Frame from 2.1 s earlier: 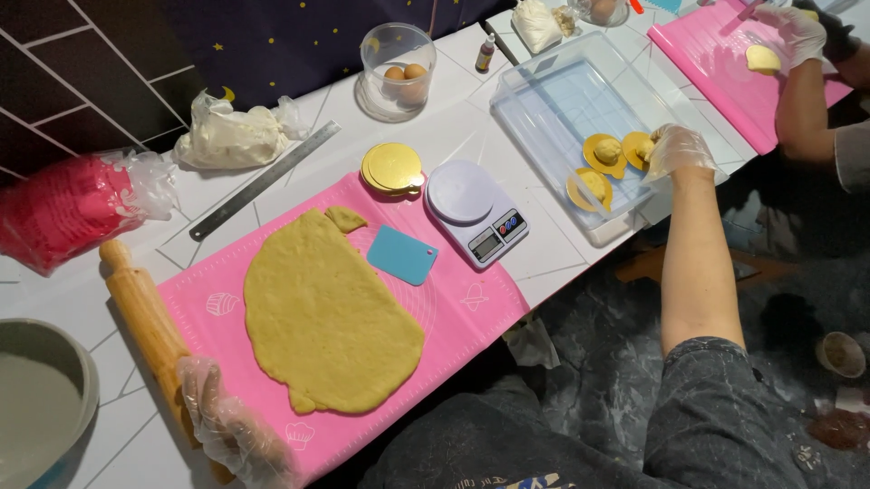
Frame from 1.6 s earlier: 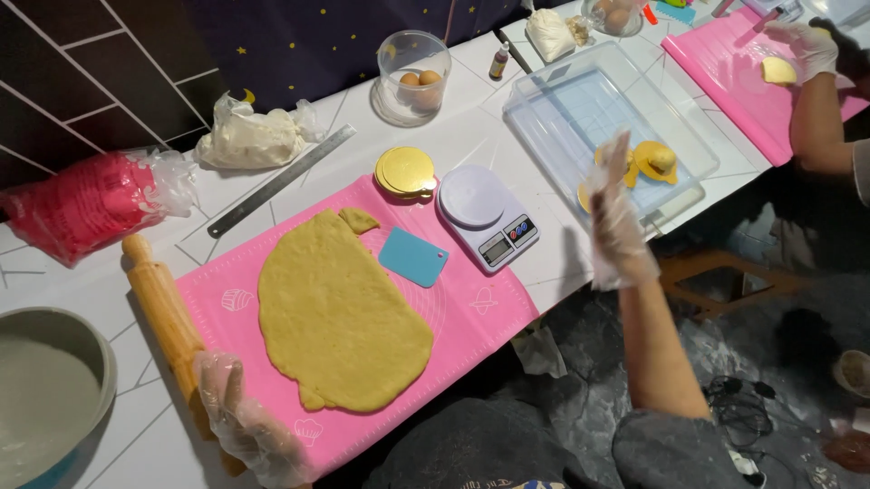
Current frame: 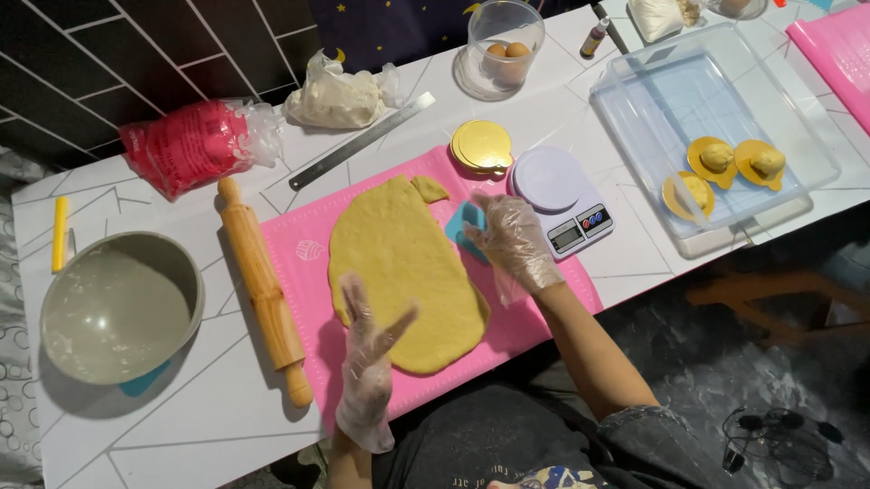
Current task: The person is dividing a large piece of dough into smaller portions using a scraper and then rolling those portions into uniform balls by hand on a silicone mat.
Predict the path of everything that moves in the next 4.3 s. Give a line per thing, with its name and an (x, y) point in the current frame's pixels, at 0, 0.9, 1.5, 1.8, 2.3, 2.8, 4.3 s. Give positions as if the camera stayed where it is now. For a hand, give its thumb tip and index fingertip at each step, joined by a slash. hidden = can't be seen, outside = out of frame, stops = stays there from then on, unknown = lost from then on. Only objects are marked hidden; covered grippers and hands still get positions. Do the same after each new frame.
blue plastic dough scraper: (465, 228) (430, 174) (425, 176) (427, 183) (424, 185) (432, 182) (429, 179)
left hand: (359, 376)/(407, 307) (322, 376)/(321, 299) (305, 355)/(315, 299) (299, 352)/(313, 299) (301, 344)/(315, 296) (296, 344)/(314, 298) (294, 348)/(311, 302)
right hand: (468, 221)/(473, 196) (447, 172)/(438, 167) (447, 162)/(417, 161) (443, 166)/(444, 166) (424, 181)/(428, 171) (440, 173)/(455, 177) (437, 170)/(436, 166)

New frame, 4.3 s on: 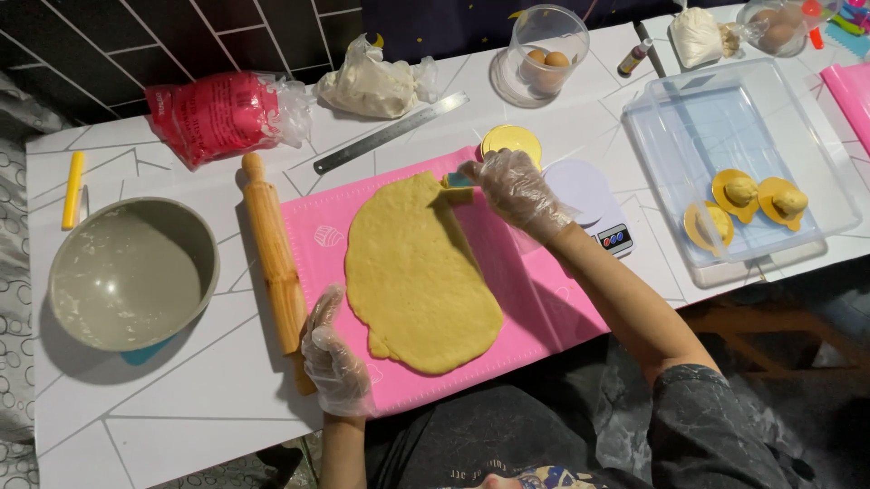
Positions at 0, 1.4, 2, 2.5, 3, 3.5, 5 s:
blue plastic dough scraper: (461, 179) (445, 172) (490, 230) (510, 243) (510, 243) (510, 243) (511, 222)
small dough chunk: (457, 193) (457, 193) (457, 193) (457, 193) (455, 194) (480, 182) (580, 197)
right hand: (469, 171)/(471, 167) (462, 177)/(456, 162) (494, 224)/(505, 212) (467, 210)/(464, 183) (467, 196)/(462, 209) (478, 179)/(478, 163) (484, 238)/(519, 208)

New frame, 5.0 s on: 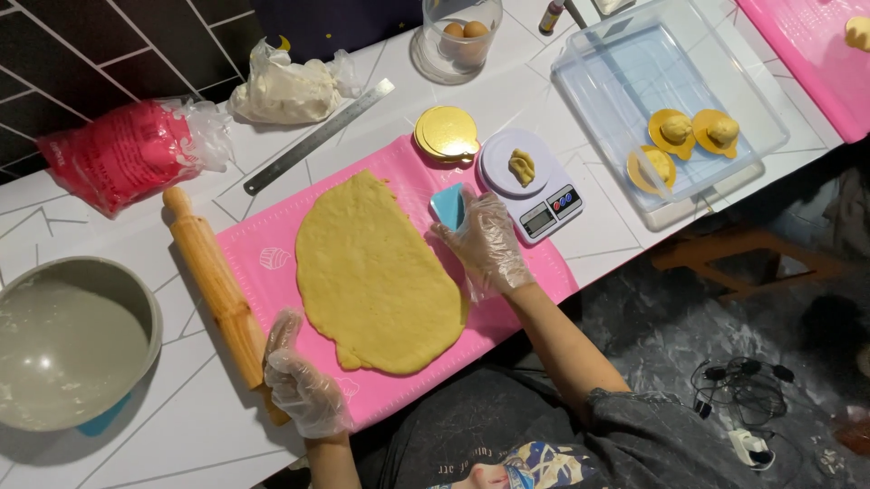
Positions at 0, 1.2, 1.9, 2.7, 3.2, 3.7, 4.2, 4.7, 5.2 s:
blue plastic dough scraper: (451, 208) (362, 173) (345, 174) (349, 182) (354, 182) (389, 196) (376, 197) (359, 176) (366, 175)
left hand: (277, 358)/(291, 316) (369, 326)/(346, 296) (366, 328)/(347, 297) (346, 330)/(331, 297) (362, 330)/(345, 302) stops
right hand: (432, 228)/(462, 190) (367, 169)/(372, 160) (360, 164)/(356, 145) (370, 187)/(370, 159) (374, 191)/(376, 163) (395, 197)/(402, 186) (392, 207)/(397, 194) (376, 162)/(388, 165) (396, 167)/(365, 156)

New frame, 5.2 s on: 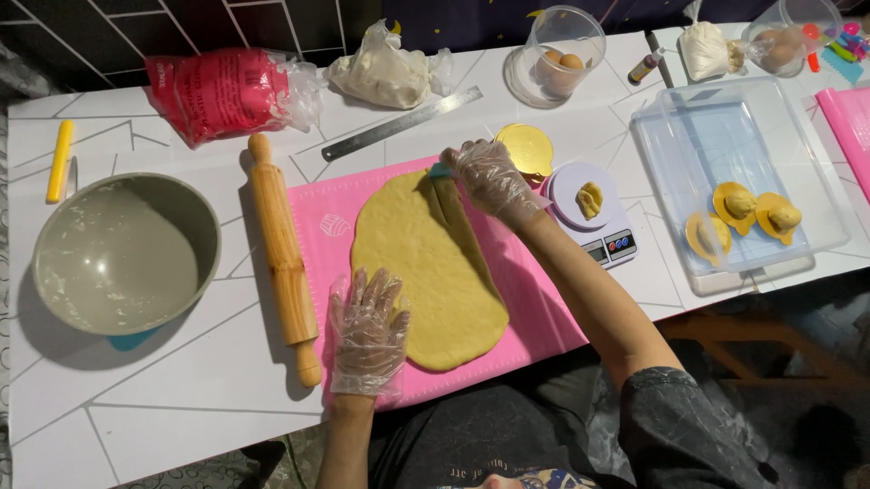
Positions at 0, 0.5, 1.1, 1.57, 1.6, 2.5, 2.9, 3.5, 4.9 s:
blue plastic dough scraper: (440, 171) (462, 166) (436, 174) (476, 162) (479, 164) hidden hidden (490, 188) (490, 188)
small dough piece: hidden hidden (435, 171) (435, 171) (435, 171) (437, 171) (456, 157) (450, 130) (568, 215)
right hand: (468, 171)/(442, 154) (478, 159)/(480, 163) (460, 175)/(446, 167) (493, 172)/(492, 156) (492, 173)/(491, 154) (441, 171)/(442, 167) (450, 155)/(447, 149) (460, 127)/(455, 113) (564, 218)/(559, 201)

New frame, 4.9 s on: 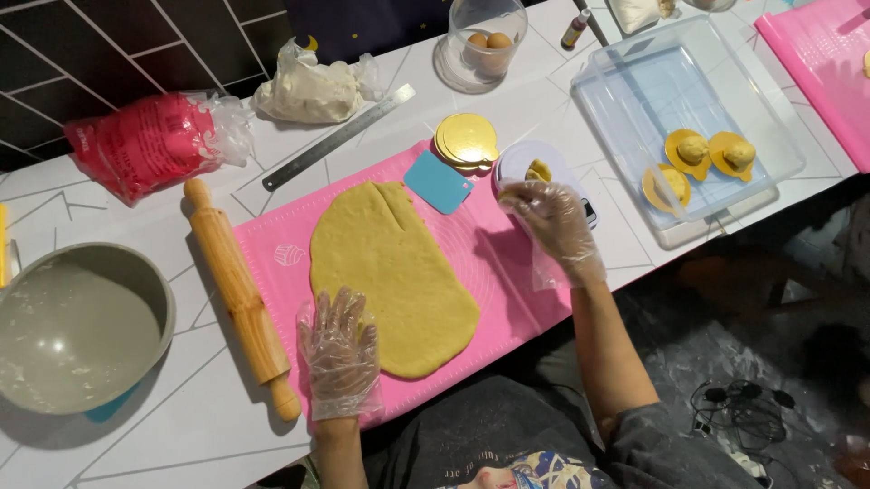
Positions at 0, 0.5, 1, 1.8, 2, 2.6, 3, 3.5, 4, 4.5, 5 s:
blue plastic dough scraper: (438, 182) (438, 182) (438, 182) (438, 182) (438, 182) (438, 182) (438, 182) (438, 182) (438, 182) (417, 165) (419, 175)
small dough piece: (510, 198) (529, 175) (534, 163) (538, 162) (531, 166) (515, 161) stops
left hand: (372, 326)/(362, 296) (373, 329)/(361, 298) (372, 328)/(361, 297) (352, 327)/(346, 302) (352, 328)/(345, 302) (353, 324)/(346, 299) (347, 320)/(343, 304) stops
right hand: (504, 203)/(497, 187) (535, 169)/(526, 160) (544, 162)/(533, 150) (541, 163)/(539, 153) (537, 164)/(531, 155) (569, 158)/(564, 157) (571, 149)/(565, 158) (469, 290)/(468, 287) (451, 222)/(454, 210) (411, 179)/(438, 163) (415, 192)/(450, 177)

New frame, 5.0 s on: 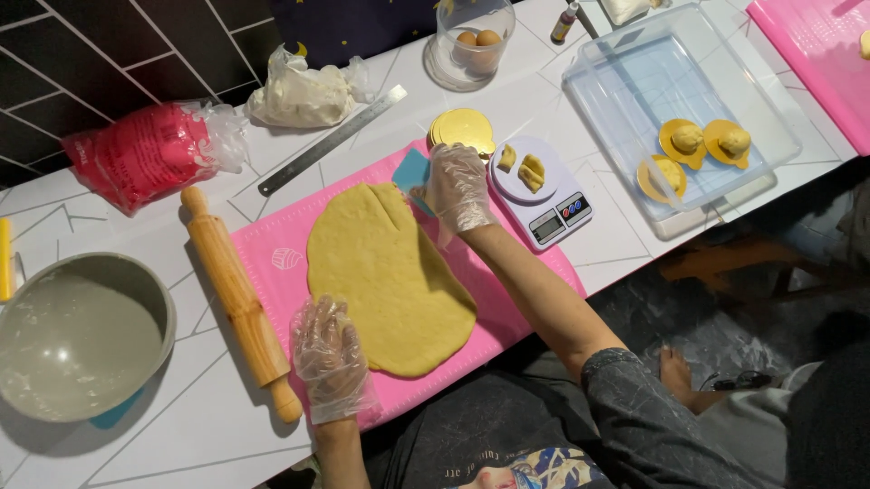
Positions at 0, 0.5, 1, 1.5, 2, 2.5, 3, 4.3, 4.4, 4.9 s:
blue plastic dough scraper: (413, 175) (382, 184) (381, 178) (376, 184) (390, 181) (379, 180) (402, 175) (427, 197) (426, 199) hidden
right hand: (409, 192)/(444, 176) (390, 185)/(394, 177) (390, 183)/(404, 173) (375, 182)/(399, 177) (405, 165)/(416, 170) (389, 175)/(403, 172) (410, 167)/(425, 172) (432, 196)/(430, 153) (430, 193)/(430, 159) (393, 186)/(393, 180)

